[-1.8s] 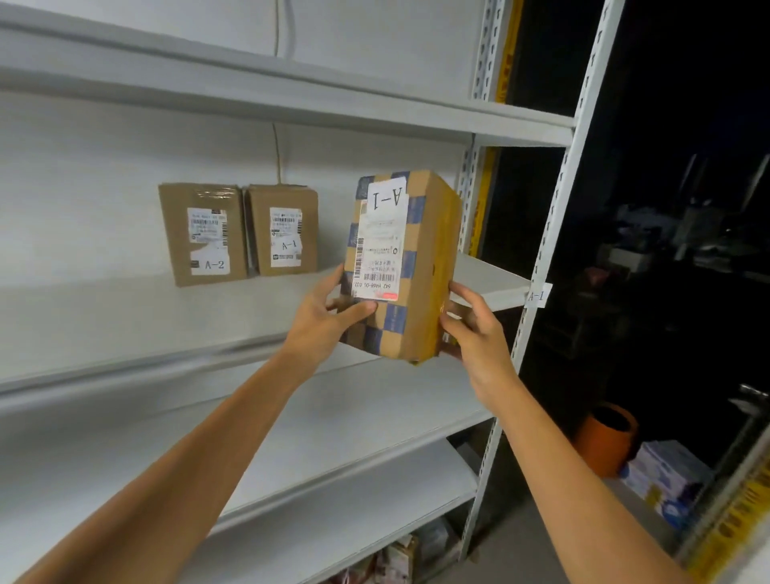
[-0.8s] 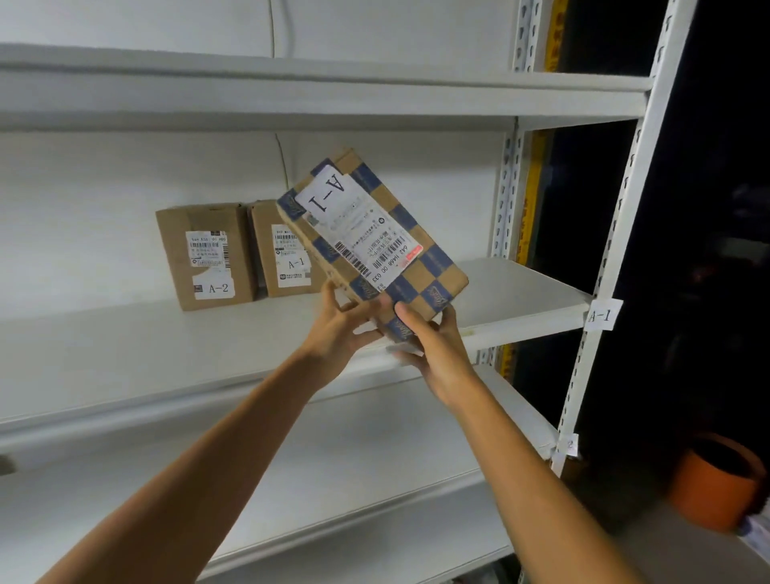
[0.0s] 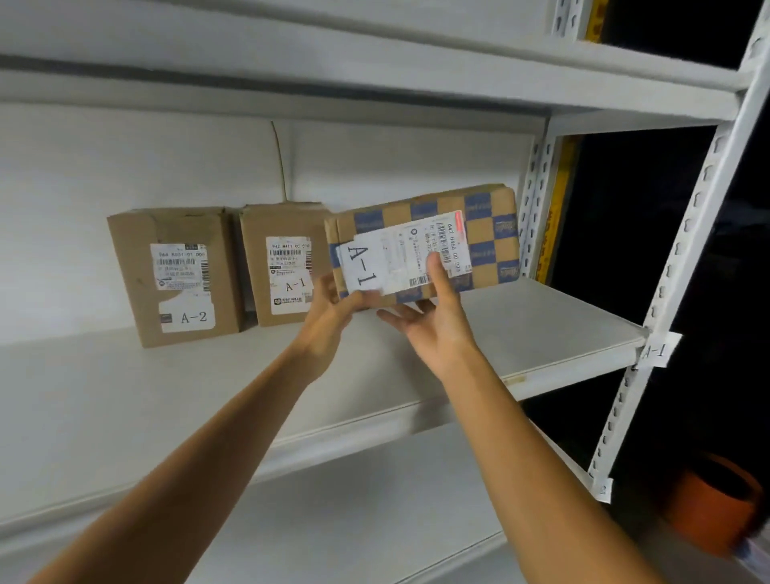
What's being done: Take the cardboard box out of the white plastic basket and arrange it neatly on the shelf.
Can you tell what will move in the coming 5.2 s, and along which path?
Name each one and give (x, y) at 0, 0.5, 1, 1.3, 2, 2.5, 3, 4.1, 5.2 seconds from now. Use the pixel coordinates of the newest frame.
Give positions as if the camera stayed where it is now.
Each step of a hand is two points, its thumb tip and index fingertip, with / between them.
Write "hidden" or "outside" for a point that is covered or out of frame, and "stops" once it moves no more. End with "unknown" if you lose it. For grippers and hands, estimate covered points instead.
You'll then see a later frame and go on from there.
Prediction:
blue checkered cardboard box: (423, 244) (428, 236) (384, 238) (382, 239) (380, 263) stops
left hand: (383, 298)/(360, 268) (380, 269)/(381, 240) (380, 281)/(386, 235) (376, 282)/(384, 238) (432, 308)/(440, 277) (632, 497)/(664, 464) outside outside outside
right hand: (424, 260)/(421, 256) (425, 245)/(439, 241) (389, 256)/(396, 241) (391, 258)/(396, 242) (453, 285)/(462, 274) (665, 527)/(714, 505) outside outside outside

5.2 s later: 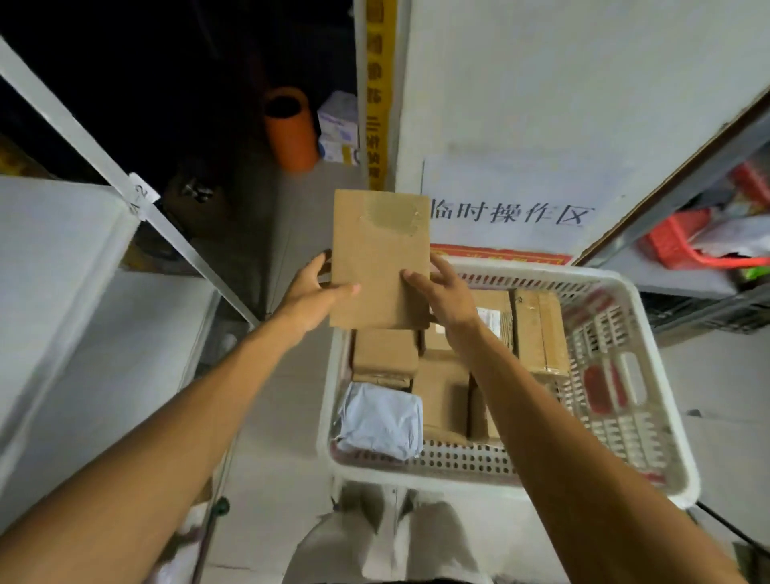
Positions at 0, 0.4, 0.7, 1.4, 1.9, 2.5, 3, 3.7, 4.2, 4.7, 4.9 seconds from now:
plain cardboard box with white shipping label: (380, 259) (203, 151) outside hidden hidden hidden hidden hidden hidden hidden hidden
left hand: (358, 286)/(334, 254) (116, 199)/(124, 172) outside unknown
right hand: (407, 272)/(419, 254) (258, 144)/(272, 118) outside unknown

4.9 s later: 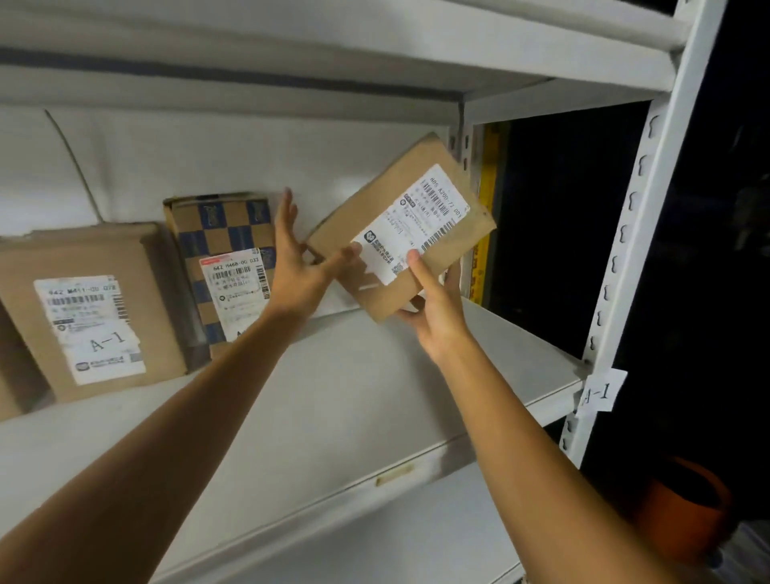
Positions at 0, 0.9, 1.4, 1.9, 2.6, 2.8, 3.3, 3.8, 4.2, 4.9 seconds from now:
plain cardboard box with white shipping label: (403, 229) (338, 267) stops
left hand: (358, 247)/(297, 195) (328, 306)/(341, 261) (324, 344)/(335, 302) (387, 474)/(420, 414) unknown
right hand: (406, 258)/(437, 243) (355, 274)/(370, 253) (367, 301)/(379, 284) (433, 455)/(488, 411) unknown

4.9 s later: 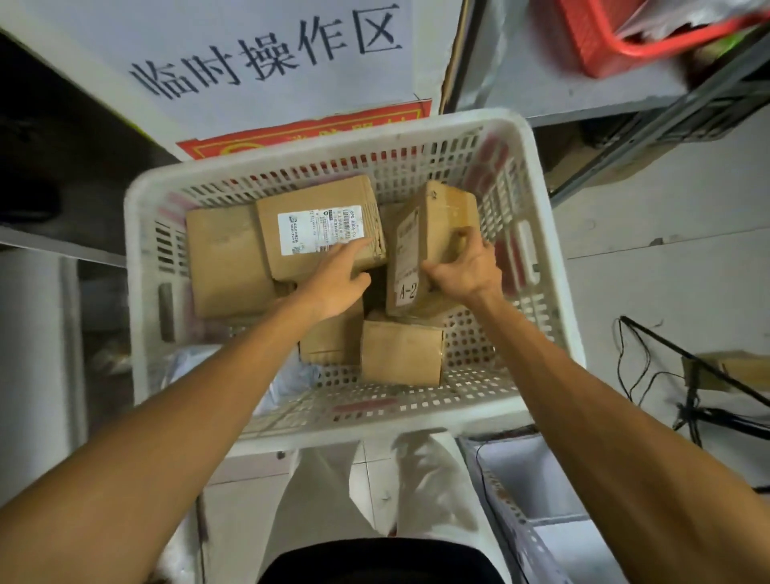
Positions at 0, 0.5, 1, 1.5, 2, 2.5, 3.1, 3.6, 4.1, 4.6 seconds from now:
taped cardboard box with cream label and A-2 sticker: (431, 250) (420, 250) (307, 264) outside hidden hidden hidden hidden hidden hidden
left hand: (367, 271)/(369, 235) (382, 273)/(391, 274) (276, 313)/(269, 282) outside unknown
right hand: (418, 263)/(458, 230) (446, 270)/(474, 235) (353, 317)/(369, 259) outside unknown

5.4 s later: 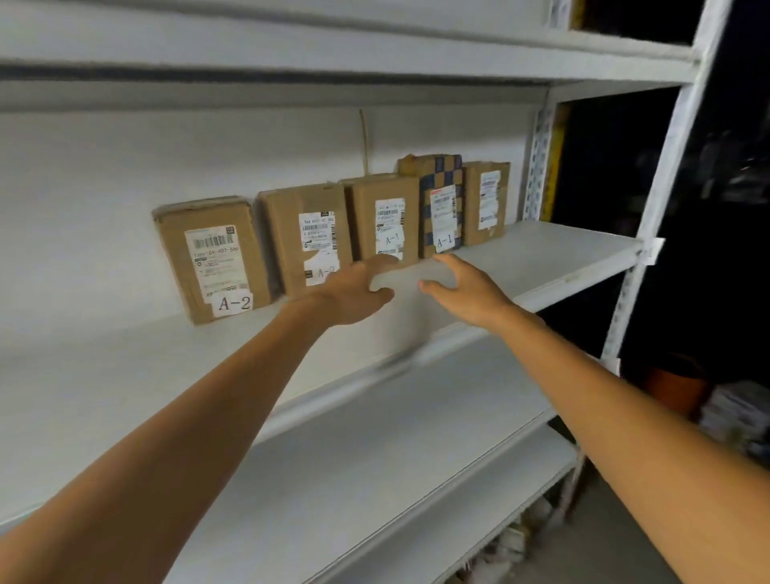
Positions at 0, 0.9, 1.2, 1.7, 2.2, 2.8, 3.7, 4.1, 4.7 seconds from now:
pale blue plastic-wrapped parcel: outside outside outside outside outside outside outside outside (682, 453)
left hand: (393, 289)/(395, 259) outside outside outside outside outside outside outside (644, 478)/(594, 448)
right hand: (419, 276)/(430, 250) outside outside outside outside outside outside outside (761, 482)/(748, 488)

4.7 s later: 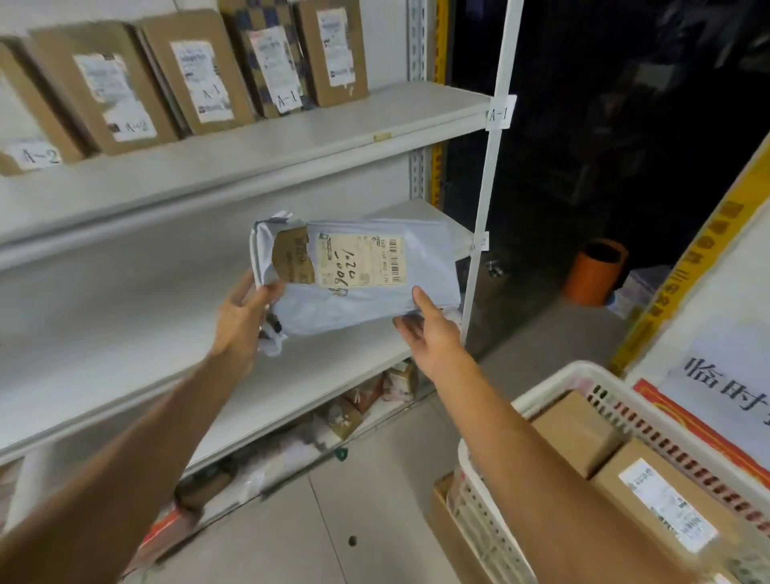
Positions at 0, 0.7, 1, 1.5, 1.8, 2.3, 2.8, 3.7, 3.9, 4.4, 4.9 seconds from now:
pale blue plastic-wrapped parcel: (357, 275) (218, 234) (172, 215) (71, 202) outside outside outside outside outside outside outside
left hand: (281, 283)/(273, 268) (155, 282)/(124, 234) (68, 267)/(89, 264) (40, 244)/(30, 215) outside outside outside outside outside outside (18, 178)/(29, 142)
right hand: (406, 294)/(406, 301) (250, 253)/(284, 235) (211, 245)/(246, 231) (131, 225)/(149, 212) (19, 204)/(37, 190) outside outside outside outside outside (37, 164)/(77, 134)

